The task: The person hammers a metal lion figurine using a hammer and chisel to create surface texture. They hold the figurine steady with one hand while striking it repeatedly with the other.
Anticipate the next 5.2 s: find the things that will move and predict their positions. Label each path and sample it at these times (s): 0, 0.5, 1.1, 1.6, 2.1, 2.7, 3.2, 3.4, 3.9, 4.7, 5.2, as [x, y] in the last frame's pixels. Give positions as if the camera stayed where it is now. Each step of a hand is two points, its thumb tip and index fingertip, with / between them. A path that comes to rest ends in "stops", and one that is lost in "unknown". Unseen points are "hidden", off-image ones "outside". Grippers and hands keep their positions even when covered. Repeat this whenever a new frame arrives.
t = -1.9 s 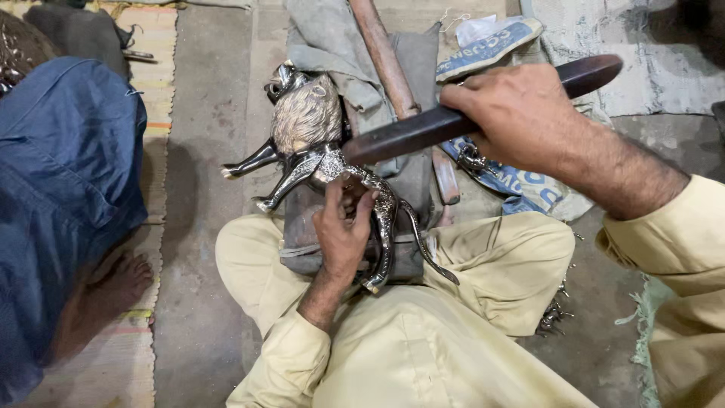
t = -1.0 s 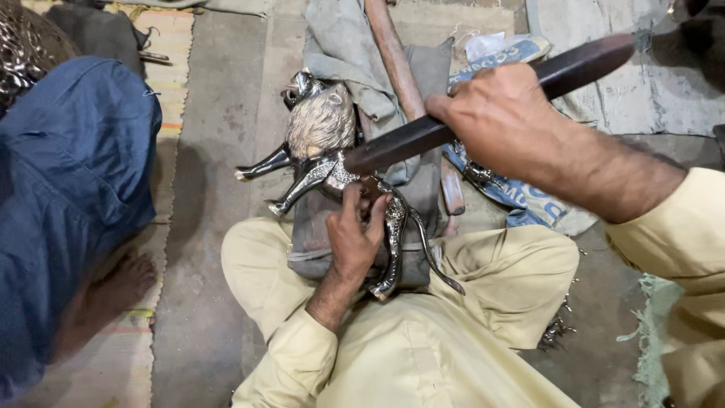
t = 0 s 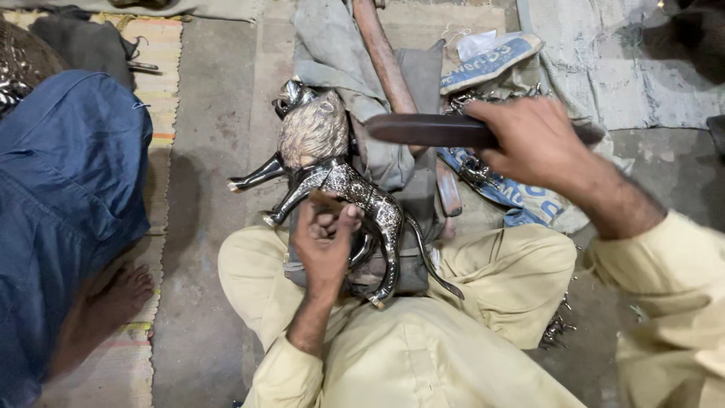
metal lion figurine: [343, 181] [343, 181] [343, 181] [343, 181] [343, 181] [343, 181] [343, 181] [343, 181] [343, 181] [344, 197] [333, 184]
dark wooden hammer stick: [484, 131] [495, 264] [484, 250] [484, 251] [480, 254] [480, 254] [478, 257] [478, 257] [490, 270] [467, 268] [451, 267]
small chisel: [328, 205] [325, 222] [327, 229] [330, 231] [333, 221] [338, 215] [363, 210] [370, 208] [385, 208] [260, 194] [293, 182]
left hand: [350, 210]/[336, 198] [338, 228]/[327, 209] [343, 241]/[334, 221] [345, 242]/[335, 222] [349, 235]/[339, 213] [354, 231]/[345, 209] [376, 229]/[368, 204] [385, 227]/[376, 202] [396, 233]/[392, 206] [284, 194]/[268, 191] [309, 181]/[290, 183]
right hand: [490, 151]/[475, 121] [472, 266]/[478, 262] [468, 259]/[475, 254] [468, 260]/[478, 256] [466, 263]/[475, 258] [465, 264]/[475, 261] [463, 266]/[473, 264] [466, 266]/[475, 263] [475, 270]/[474, 266] [418, 276]/[428, 254] [423, 134]/[432, 106]

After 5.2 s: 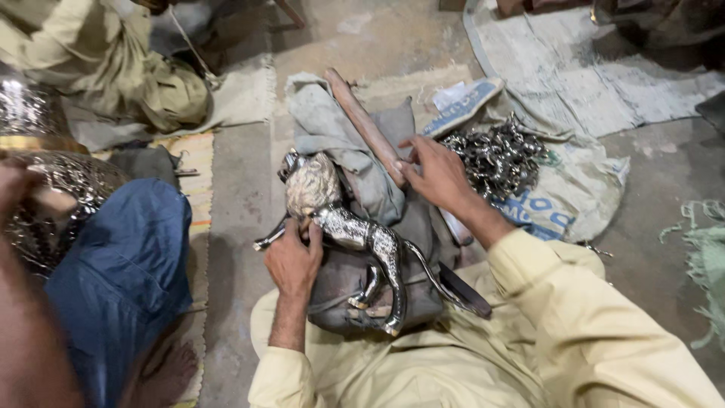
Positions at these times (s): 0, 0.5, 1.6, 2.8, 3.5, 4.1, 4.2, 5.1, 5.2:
metal lion figurine: [342, 227] [337, 217] [353, 223] [355, 251] [388, 240] [390, 232] stops
dark wooden hammer stick: [462, 290] [462, 290] [462, 290] [462, 290] [462, 290] [462, 290] [462, 290] [481, 235] [483, 234]
small chisel: [304, 227] [298, 221] [311, 217] [306, 210] [356, 181] [277, 265] [285, 281] [326, 273] [329, 275]
reddish wooden log: [367, 127] [363, 107] [359, 106] [359, 106] hidden hidden hidden hidden hidden
log wrapped in grey cloth: [342, 145] [347, 138] [357, 149] stops
left hand: [315, 223]/[302, 228] [309, 217]/[301, 231] [317, 211]/[310, 219] [315, 203]/[306, 212] [364, 176]/[351, 178] [286, 265]/[289, 257] [290, 279]/[288, 269] [342, 289]/[332, 267] [347, 288]/[337, 266]
right hand: [401, 167]/[404, 144] [371, 137]/[378, 109] [424, 223]/[430, 221] [380, 357]/[374, 357] [382, 342]/[375, 340] [462, 266]/[458, 265] [466, 243]/[466, 239] [473, 230]/[469, 231] [474, 230]/[471, 230]

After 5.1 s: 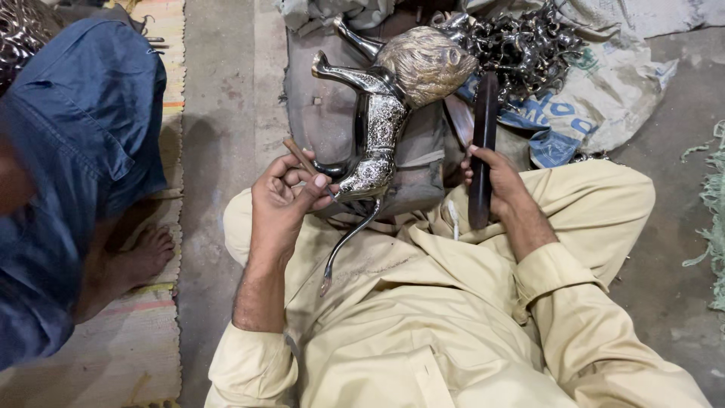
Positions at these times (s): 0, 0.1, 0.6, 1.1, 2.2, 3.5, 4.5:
dark wooden hammer stick: [483, 151] [485, 148] [515, 116] [515, 165] [546, 192] [560, 167] [577, 187]
small chisel: [305, 160] [308, 161] [328, 147] [357, 173] [373, 180] [357, 171] [364, 184]
left hand: [322, 178]/[313, 155] [328, 178]/[318, 154] [349, 173]/[335, 140] [376, 181]/[361, 158] [380, 176]/[384, 163] [367, 172]/[355, 157] [375, 176]/[360, 160]
right hand: [474, 149]/[468, 152] [475, 148]/[471, 150] [498, 120]/[496, 113] [502, 179]/[494, 164] [525, 168]/[516, 153] [535, 151]/[514, 130] [520, 154]/[499, 143]

